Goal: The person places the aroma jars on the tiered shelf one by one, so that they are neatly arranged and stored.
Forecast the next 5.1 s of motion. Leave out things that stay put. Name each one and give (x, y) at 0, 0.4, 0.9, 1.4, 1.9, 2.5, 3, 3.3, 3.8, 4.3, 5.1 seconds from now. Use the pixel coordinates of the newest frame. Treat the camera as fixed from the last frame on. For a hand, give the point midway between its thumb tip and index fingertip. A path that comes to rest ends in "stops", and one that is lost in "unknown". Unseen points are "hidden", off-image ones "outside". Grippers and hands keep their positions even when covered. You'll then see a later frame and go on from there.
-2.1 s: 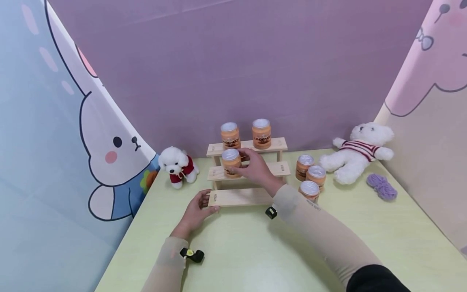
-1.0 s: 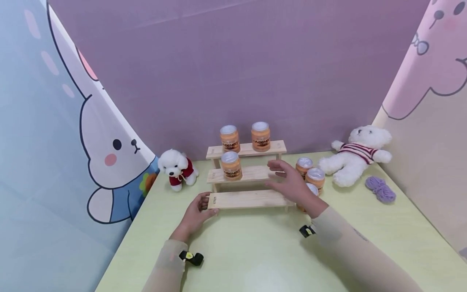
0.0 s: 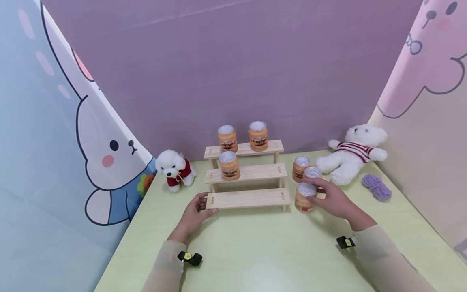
orange aroma jar: (306, 197) (309, 198) (311, 198) (311, 199) (312, 200) (312, 201) (312, 201) (312, 196) (311, 180) (300, 167) (285, 158)
right hand: (304, 190) (307, 190) (309, 191) (311, 193) (310, 195) (312, 196) (311, 197) (312, 191) (311, 174) (300, 160) (284, 151)

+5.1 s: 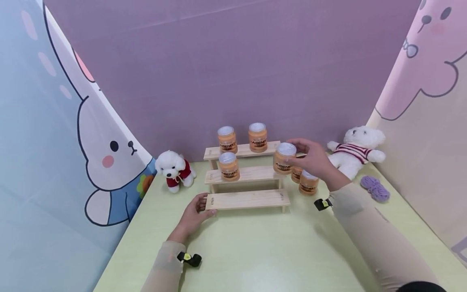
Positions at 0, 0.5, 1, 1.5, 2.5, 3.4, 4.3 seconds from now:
orange aroma jar: (285, 158) (274, 159) (266, 163) (263, 164) stops
right hand: (284, 152) (274, 153) (264, 156) (261, 157) (261, 158) (267, 158) (303, 165)

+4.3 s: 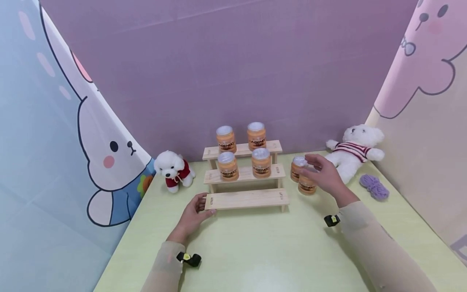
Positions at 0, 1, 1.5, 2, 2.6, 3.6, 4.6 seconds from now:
orange aroma jar: (308, 182) (308, 180) (308, 180) (310, 176) (307, 173) (282, 181) (246, 192)
right hand: (302, 164) (307, 175) (308, 174) (309, 170) (305, 166) (279, 178) (242, 189)

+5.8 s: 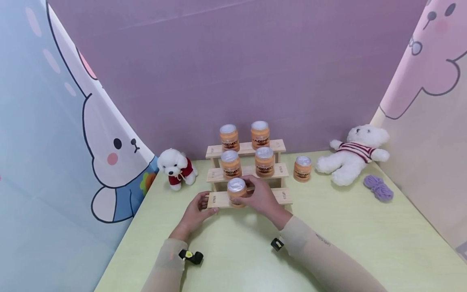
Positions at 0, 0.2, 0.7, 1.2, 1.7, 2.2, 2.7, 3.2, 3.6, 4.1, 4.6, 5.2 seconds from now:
right hand: (235, 190) (236, 191) (234, 190) (234, 190) (235, 190) (240, 183) (262, 161) (299, 143) (301, 150) (304, 160) stops

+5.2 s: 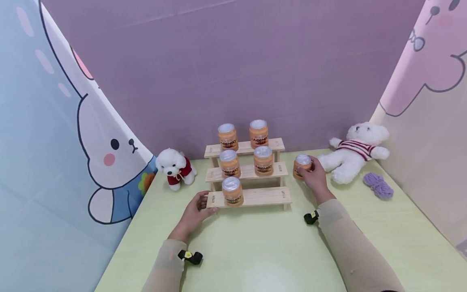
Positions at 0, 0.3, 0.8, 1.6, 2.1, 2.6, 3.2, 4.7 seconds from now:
orange aroma jar: (302, 167) (302, 167) (302, 159) (296, 169) (286, 180) (276, 184) (269, 188) (269, 188)
right hand: (302, 162) (303, 160) (303, 152) (297, 163) (286, 175) (275, 179) (268, 184) (269, 187)

